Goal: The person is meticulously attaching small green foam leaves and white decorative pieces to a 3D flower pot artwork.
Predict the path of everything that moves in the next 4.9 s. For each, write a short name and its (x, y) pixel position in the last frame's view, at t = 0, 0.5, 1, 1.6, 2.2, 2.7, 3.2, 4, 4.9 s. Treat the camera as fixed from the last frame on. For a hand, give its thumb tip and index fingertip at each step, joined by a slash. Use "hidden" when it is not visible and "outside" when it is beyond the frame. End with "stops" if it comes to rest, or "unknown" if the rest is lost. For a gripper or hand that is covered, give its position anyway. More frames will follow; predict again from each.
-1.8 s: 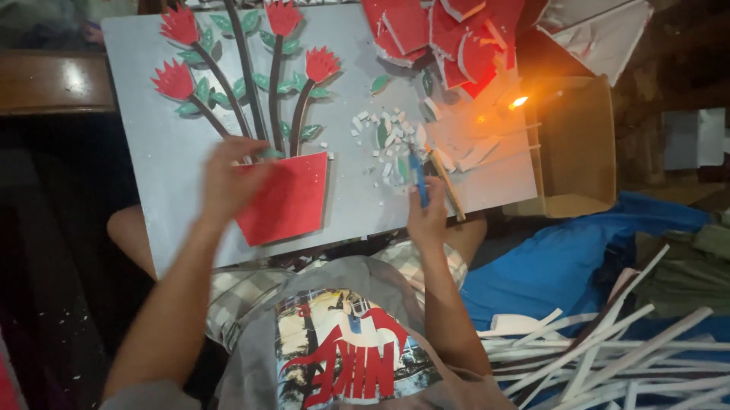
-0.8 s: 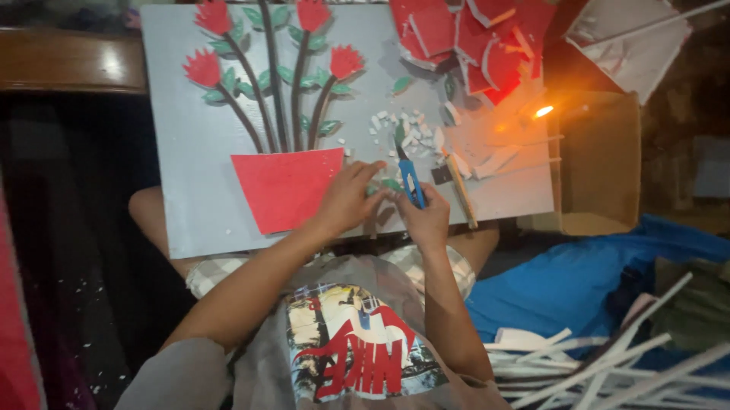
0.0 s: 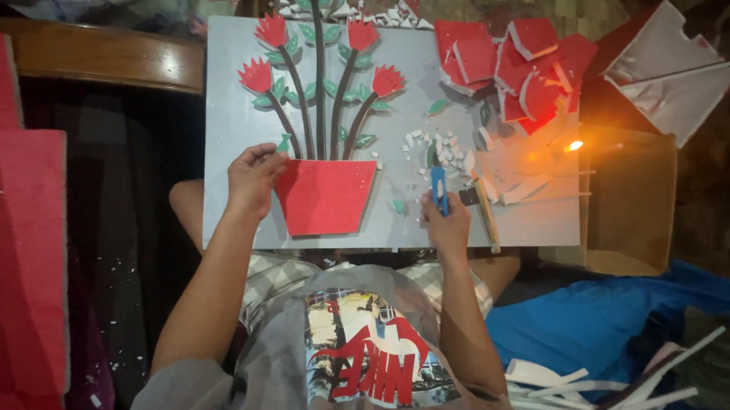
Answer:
blue utility knife: (439, 188) (432, 190) (432, 179) (470, 203) (437, 217) (426, 225) (427, 225) (421, 221) (418, 215)
green foam leaf: (284, 143) (359, 168) (409, 205) (400, 202) (401, 179) (405, 188) (406, 188) (405, 190) (406, 194)
left hand: (285, 155)/(274, 148) (363, 183)/(361, 151) (410, 220)/(418, 196) (400, 216)/(406, 194) (404, 188)/(404, 173) (398, 191)/(408, 179) (398, 190)/(404, 184) (399, 192)/(402, 189) (398, 194)/(397, 195)
right hand: (426, 199)/(429, 196) (419, 201)/(421, 197) (424, 189)/(422, 193) (448, 208)/(450, 209) (433, 229)/(435, 220) (425, 241)/(429, 225) (425, 240)/(432, 215) (422, 236)/(426, 210) (420, 237)/(422, 209)

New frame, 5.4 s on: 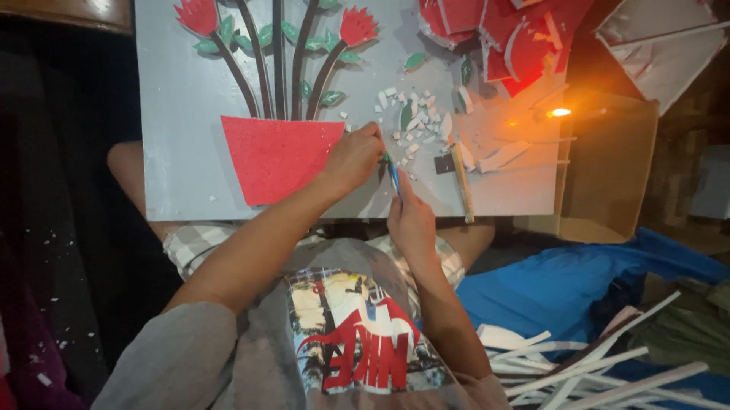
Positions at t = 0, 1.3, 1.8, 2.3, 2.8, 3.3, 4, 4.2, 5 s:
blue utility knife: (395, 178) (409, 182) (422, 184) (402, 187) (396, 185) (395, 178) (390, 178) (388, 174) (396, 184)
right hand: (396, 201)/(399, 172) (412, 201)/(409, 172) (420, 201)/(425, 170) (399, 211)/(407, 176) (396, 210)/(401, 176) (400, 208)/(402, 172) (389, 207)/(397, 174) (390, 202)/(397, 169) (400, 213)/(403, 177)

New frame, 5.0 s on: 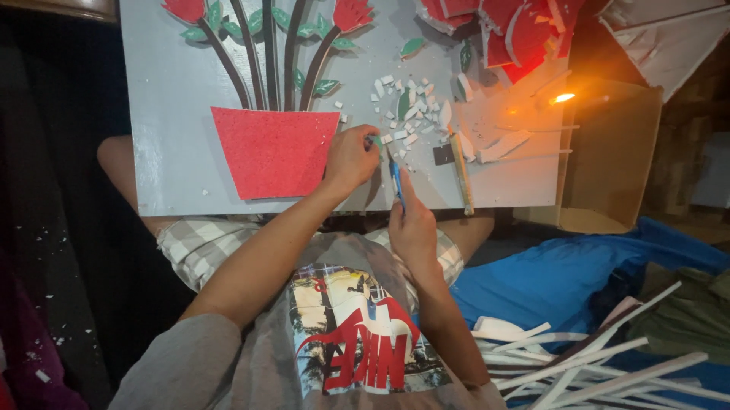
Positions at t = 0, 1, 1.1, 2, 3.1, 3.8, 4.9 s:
blue utility knife: (396, 178) (394, 178) (392, 177) (417, 194) (422, 173) stops
green foam leaf: (375, 140) (376, 142) (376, 141) (375, 148) (316, 189) (321, 178) (261, 106)
left hand: (375, 148)/(379, 137) (375, 150)/(377, 140) (375, 151)/(376, 141) (374, 155)/(372, 142) (309, 176)/(320, 184) (347, 168)/(353, 172) (257, 108)/(258, 110)
right hand: (399, 207)/(402, 170) (400, 204)/(400, 169) (400, 204)/(399, 169) (420, 213)/(420, 182) (361, 185)/(354, 165) (360, 177)/(361, 163) (349, 172)/(357, 163)

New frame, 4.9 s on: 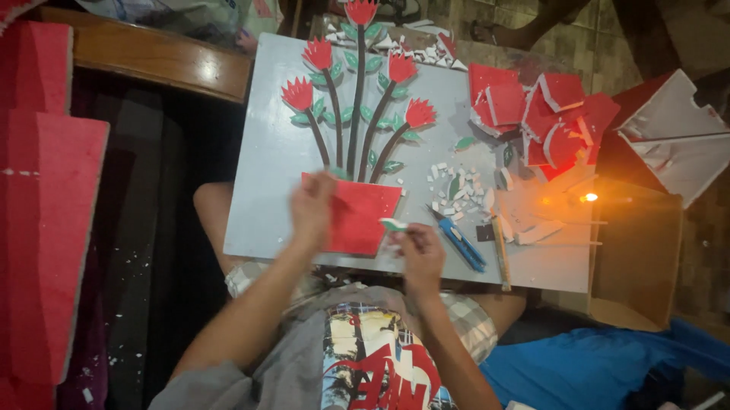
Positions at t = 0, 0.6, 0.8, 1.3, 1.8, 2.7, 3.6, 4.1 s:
green foam leaf: (338, 173) (317, 156) (319, 158) (318, 155) (317, 156) (321, 162) stops
green foam leaf: (394, 225) (424, 237) (423, 237) (423, 234) (424, 232) (410, 231) (349, 140) (358, 149)
left hand: (335, 175)/(334, 176) (310, 157)/(310, 151) (316, 160)/(313, 156) (313, 161)/(313, 146) (318, 168)/(314, 153) (406, 241)/(414, 212) (344, 150)/(349, 137) (354, 159)/(359, 147)
right hand: (398, 233)/(405, 227) (432, 242)/(436, 238) (431, 242)/(435, 237) (432, 239)/(434, 235) (433, 237)/(435, 233) (416, 239)/(415, 227) (438, 237)/(443, 221) (459, 253)/(471, 237)

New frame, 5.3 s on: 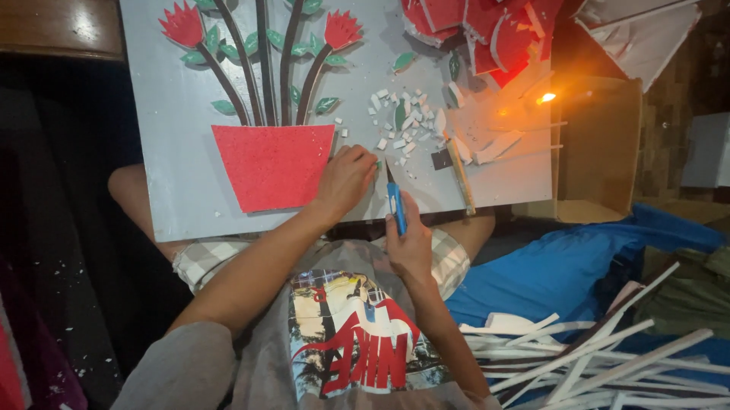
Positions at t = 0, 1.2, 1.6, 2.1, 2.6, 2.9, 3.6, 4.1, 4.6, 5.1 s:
blue utility knife: (395, 202) (388, 203) (392, 206) (400, 206) (397, 198) (398, 202) (400, 205) (402, 210) (384, 213) (382, 212)
green foam leaf: (375, 166) hidden hidden hidden hidden (367, 148) (242, 92) hidden hidden hidden
left hand: (375, 166)/(371, 164) (374, 165)/(373, 166) (373, 166)/(373, 167) (362, 165)/(367, 168) (368, 175)/(375, 166) (365, 162)/(371, 154) (224, 95)/(245, 83) (369, 165)/(380, 160) stops
right hand: (387, 219)/(400, 192) (388, 222)/(393, 193) (391, 226)/(395, 196) (396, 221)/(401, 192) (394, 218)/(402, 190) (395, 216)/(404, 192) (397, 220)/(405, 192) (401, 229)/(408, 199) (386, 231)/(385, 201) (385, 228)/(383, 199)

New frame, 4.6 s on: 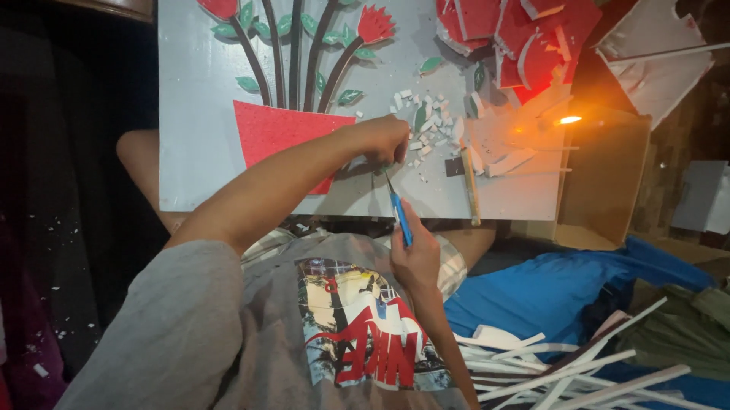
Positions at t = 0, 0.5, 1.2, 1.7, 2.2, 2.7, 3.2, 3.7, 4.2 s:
blue utility knife: (399, 213) (397, 212) (393, 212) (393, 210) (421, 226) (391, 170) hidden hidden hidden
green foam leaf: (248, 84) (248, 84) (248, 84) (248, 84) (248, 84) (248, 84) (248, 84) (248, 84) (238, 71)
green foam leaf: hidden hidden hidden hidden hidden (361, 142) (319, 139) (266, 50) (251, 48)
left hand: (389, 165)/(398, 163) (387, 165)/(398, 164) (385, 169)/(397, 165) (385, 170)/(395, 166) (385, 168)/(395, 165) (352, 148)/(360, 119) (312, 145)/(312, 84) (219, 70)/(220, 42) (225, 77)/(225, 49)
right hand: (396, 232)/(401, 201) (396, 229)/(398, 199) (391, 230)/(394, 201) (391, 228)/(393, 200) (413, 245)/(424, 215) (388, 180)/(401, 158) (323, 145)/(319, 129) (274, 54)/(264, 38) (263, 48)/(249, 36)

